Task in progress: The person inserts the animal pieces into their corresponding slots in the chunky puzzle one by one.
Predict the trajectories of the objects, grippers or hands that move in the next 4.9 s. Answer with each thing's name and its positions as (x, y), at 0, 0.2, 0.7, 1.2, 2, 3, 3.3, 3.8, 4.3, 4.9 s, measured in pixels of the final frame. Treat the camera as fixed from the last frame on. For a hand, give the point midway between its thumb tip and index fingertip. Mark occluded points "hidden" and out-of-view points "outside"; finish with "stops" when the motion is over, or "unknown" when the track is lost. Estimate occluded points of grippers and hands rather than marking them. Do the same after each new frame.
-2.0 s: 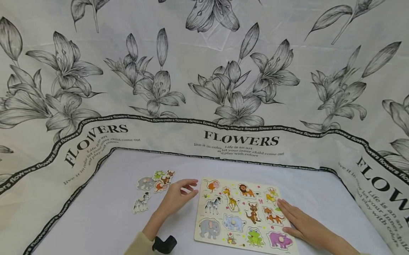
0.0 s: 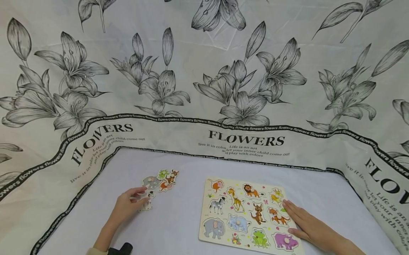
zebra puzzle piece: (148, 201) (148, 201) (147, 201) (147, 201) (148, 202) (159, 199) (166, 198) (180, 197) (194, 194) (209, 195)
left hand: (155, 192) (154, 193) (154, 195) (154, 197) (155, 198) (167, 194) (173, 194) (188, 194) (201, 191) (215, 192)

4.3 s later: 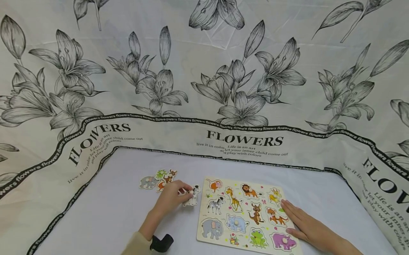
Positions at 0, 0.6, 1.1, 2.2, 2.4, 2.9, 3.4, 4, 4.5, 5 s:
zebra puzzle piece: (191, 196) (206, 197) (213, 201) (215, 206) stops
left hand: (199, 192) (213, 192) (221, 197) (224, 201) (224, 201) (224, 202) (223, 202) (223, 201) (223, 200) (222, 196)

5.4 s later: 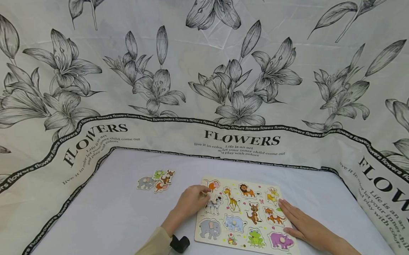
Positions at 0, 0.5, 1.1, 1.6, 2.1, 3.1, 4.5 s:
left hand: (216, 193) (207, 187) (197, 180) (184, 173) (176, 170) (176, 173) (177, 176)

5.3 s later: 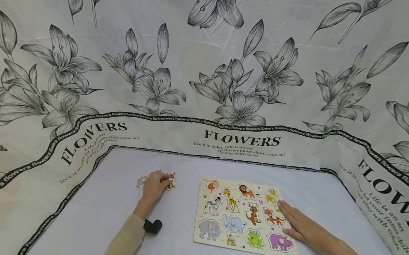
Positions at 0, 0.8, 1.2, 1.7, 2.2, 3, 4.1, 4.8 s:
brown kangaroo puzzle piece: (170, 181) (174, 183) (180, 185) (187, 189) (196, 192) (211, 200) (240, 209) (251, 212)
left hand: (178, 179) (182, 180) (188, 183) (194, 186) (203, 190) (218, 195) (248, 205) (259, 208)

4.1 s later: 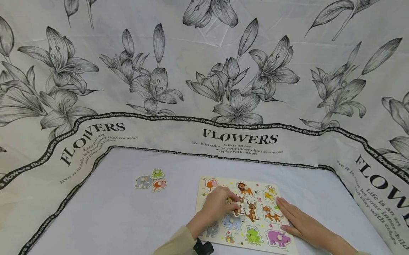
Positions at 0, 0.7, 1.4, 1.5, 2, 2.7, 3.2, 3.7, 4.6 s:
brown kangaroo puzzle piece: (238, 207) (249, 209) stops
left hand: (246, 203) (257, 205) (260, 207) (260, 207) (261, 208) (260, 208) (260, 207) (259, 204) (248, 196)

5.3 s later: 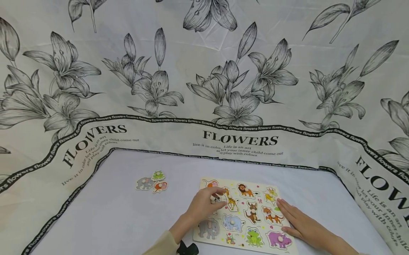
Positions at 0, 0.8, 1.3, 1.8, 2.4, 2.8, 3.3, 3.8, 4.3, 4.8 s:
orange monkey puzzle piece: (160, 186) (160, 186) (160, 186) (160, 186) (161, 186) (162, 186) (162, 186) (164, 186) (168, 185) (173, 184)
left hand: (232, 196) (198, 188) (180, 185) (170, 182) (168, 185) (170, 185) (171, 184) (171, 184) (176, 184) (181, 183)

